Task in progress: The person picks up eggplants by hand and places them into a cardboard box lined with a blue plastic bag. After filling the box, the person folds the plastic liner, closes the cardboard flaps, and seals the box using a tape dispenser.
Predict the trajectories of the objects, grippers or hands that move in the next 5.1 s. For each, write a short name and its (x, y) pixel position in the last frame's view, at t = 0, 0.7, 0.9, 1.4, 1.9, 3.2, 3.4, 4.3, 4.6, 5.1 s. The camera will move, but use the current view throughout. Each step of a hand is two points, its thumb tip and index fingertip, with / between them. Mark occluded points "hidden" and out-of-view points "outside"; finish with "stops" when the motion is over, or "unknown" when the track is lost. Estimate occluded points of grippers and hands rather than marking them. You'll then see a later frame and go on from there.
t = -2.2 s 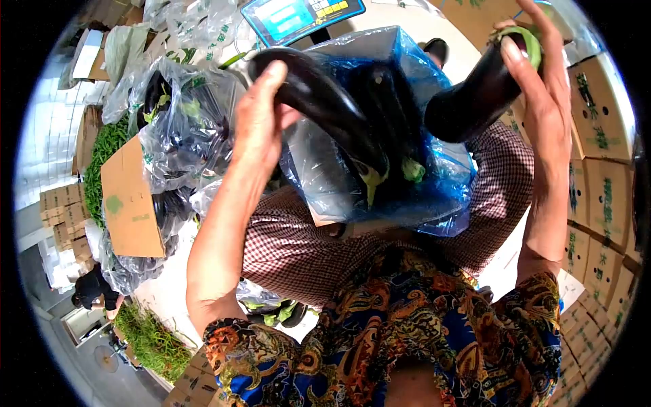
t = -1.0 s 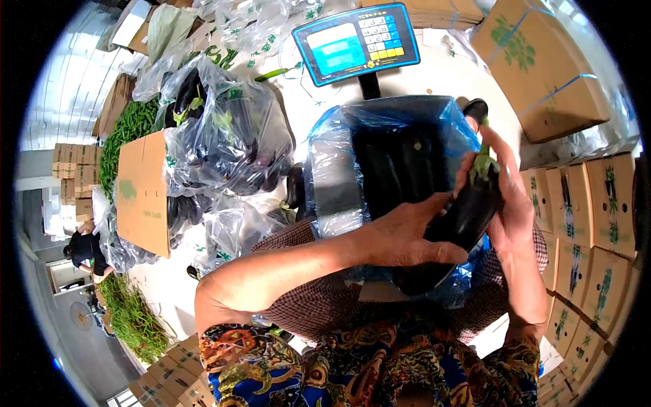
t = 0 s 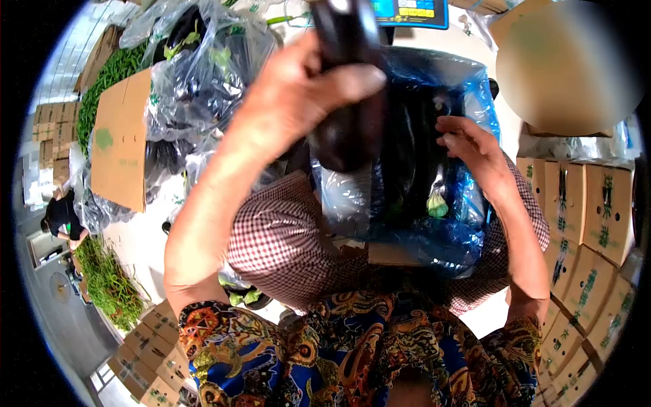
purple eggplant with green stem: (348, 76) (157, 56) (152, 51) (156, 69) stops
plump dark eggplant: (437, 153) (437, 153) (428, 151) (421, 128) (469, 55) (452, 148) stops
long glossy eggplant: hidden hidden hidden hidden hidden hidden hidden (198, 237) (198, 237) (208, 228)
clear plastic bag with green print: (209, 178) (209, 178) (209, 178) (209, 178) (209, 178) (209, 178) (209, 178) (217, 220) (186, 239) (220, 179)
left hand: (380, 81)/(365, 56) (150, 34)/(140, 44) (154, 32)/(134, 43) (150, 60)/(145, 72) (371, 143)/(354, 32) (178, 63)/(176, 28) (180, 56)/(181, 25) (197, 259)/(185, 253) (198, 236)/(192, 220) (212, 232)/(210, 232)
right hand: (449, 140)/(441, 122) (393, 125)/(394, 84) (395, 130)/(400, 86) (390, 129)/(401, 77) (363, 9)/outside (303, 129)/(305, 125) (293, 133)/(295, 128) (282, 179)/(284, 170) (229, 194)/(230, 181) (251, 171)/(253, 164)

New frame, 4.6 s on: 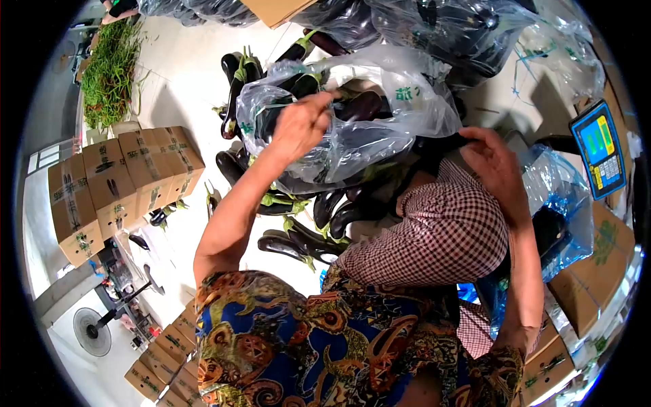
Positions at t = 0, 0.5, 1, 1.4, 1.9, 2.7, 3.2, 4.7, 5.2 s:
long glossy eggplant: (285, 105) (301, 105) (319, 86) (505, 117) (578, 283) (528, 245) (524, 237) (528, 235) (513, 230)
blue plastic liner bag: (539, 224) (539, 224) (539, 224) (539, 224) (539, 224) (539, 224) (539, 224) (539, 224) (532, 244)
clear plastic bag with green print: (346, 120) (456, 108) stops
left hand: (323, 116)/(335, 94) (302, 113)/(291, 108) (314, 123)/(311, 74) (533, 73)/(490, 35) (585, 295)/(581, 238) (550, 231)/(557, 203) (548, 224)/(546, 202) (560, 213)/(561, 203) (549, 211)/(550, 204)
right hand: (466, 152)/(464, 135) (481, 151)/(476, 140) (494, 162)/(489, 149) (559, 219)/(557, 204) (547, 302)/(562, 254) (501, 266)/(531, 249) (499, 263)/(530, 245) (526, 272)/(544, 256) (521, 264)/(542, 250)

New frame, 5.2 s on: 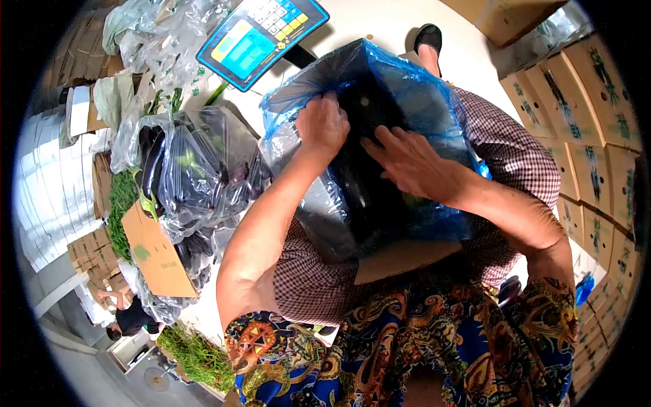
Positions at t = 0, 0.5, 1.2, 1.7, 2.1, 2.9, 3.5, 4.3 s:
blue plastic liner bag: (371, 148) (373, 155) (370, 175) (380, 167) (377, 172) (361, 165) (356, 175) (374, 159)
left hand: (337, 113)/(332, 109) (314, 116)/(300, 112) (287, 136)/(293, 120) (291, 167)/(278, 143) (339, 156)/(344, 132) (286, 106)/(283, 103) (287, 107)/(280, 100) (379, 181)/(376, 175)
right hand: (390, 173)/(371, 142) (388, 122)/(384, 87) (403, 146)/(409, 140) (413, 100)/(411, 89) (432, 75)/(432, 50) (400, 77)/(375, 35) (392, 101)/(395, 96) (471, 202)/(451, 183)

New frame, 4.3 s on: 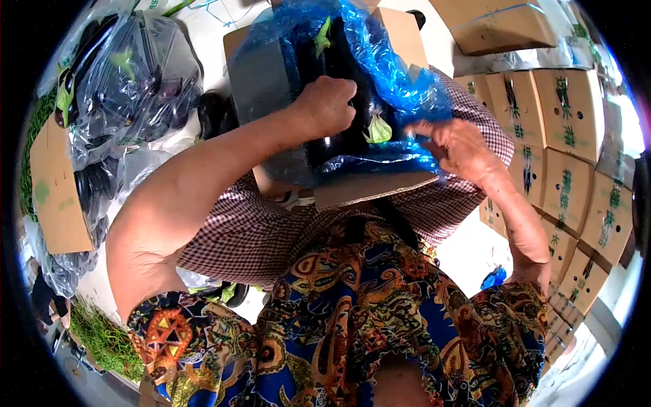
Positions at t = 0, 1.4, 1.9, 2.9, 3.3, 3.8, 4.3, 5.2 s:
plump dark eggplant: (370, 86) (356, 66) (358, 67) (359, 76) (360, 95) (360, 95) hidden hidden
left hand: (347, 110)/(342, 105) (384, 98)/(360, 91) (387, 101)/(372, 95) (376, 123)/(354, 75) (275, 37)/(262, 14) (292, 39)/(268, 4) (315, 99)/(317, 57) (321, 163)/(332, 152)
right hand: (436, 152)/(419, 131) (340, 79)/(369, 36) (345, 80)/(366, 37) (367, 82)/(370, 60) (388, 39)/(395, 15) (402, 113)/(404, 73) (404, 144)/(413, 109) (391, 144)/(370, 111)

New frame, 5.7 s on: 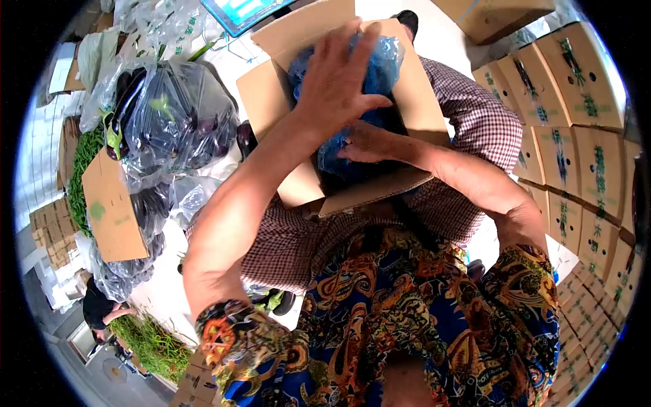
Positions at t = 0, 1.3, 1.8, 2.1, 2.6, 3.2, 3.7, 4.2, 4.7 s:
blue plastic liner bag: (351, 107) (340, 103) (342, 106) (339, 108) (341, 108) (336, 107) (328, 43) stops
cardboard box with flaps: (346, 110) (346, 110) (346, 110) (346, 110) (346, 110) (346, 110) (338, 109) (337, 72) (338, 79)
left hand: (381, 72)/(371, 40) (373, 170)/(387, 154) (327, 133)/(341, 119) (330, 130)/(340, 122) (335, 133)/(340, 118) (339, 145)/(345, 140) (300, 32)/(293, 4) outside (344, 101)/(330, 35)
right hand: (334, 155)/(324, 140) (349, 140)/(340, 133) (378, 153)/(372, 146) (377, 138)/(364, 129) (382, 166)/(371, 163) (374, 161)/(368, 159) (395, 198)/(389, 184) (366, 120)/(360, 96) (369, 111)/(374, 51)

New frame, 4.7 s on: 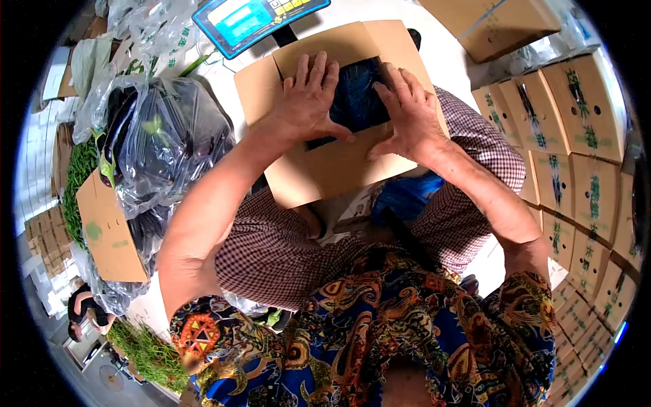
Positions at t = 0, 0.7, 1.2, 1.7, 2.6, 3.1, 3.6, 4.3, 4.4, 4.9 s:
cardboard box with flaps: (341, 110) (324, 114) (340, 115) (342, 121) (345, 113) (339, 121) (350, 118) (336, 117) stops
yellow tape dispenser: hidden hidden hidden hidden (437, 98) (448, 108) (401, 55) (365, 68) (353, 71) (321, 96)
left hand: (347, 135)/(334, 64) (328, 122)/(316, 63) (324, 70)/(305, 38) (330, 57)/(314, 36) (329, 37)/(313, 29) (331, 44)/(313, 37) (339, 30)/(329, 19) (287, 53)/(314, 68) (295, 62)/(319, 71) (282, 95)/(296, 101)
right hand: (373, 149)/(381, 84) (339, 125)/(346, 78) (344, 103)/(351, 60) (348, 98)/(350, 64) (442, 119)/(451, 103) (450, 110)/(452, 102) (402, 85)/(403, 42) (376, 108)/(374, 56) (370, 108)/(366, 56) (350, 116)/(338, 74)

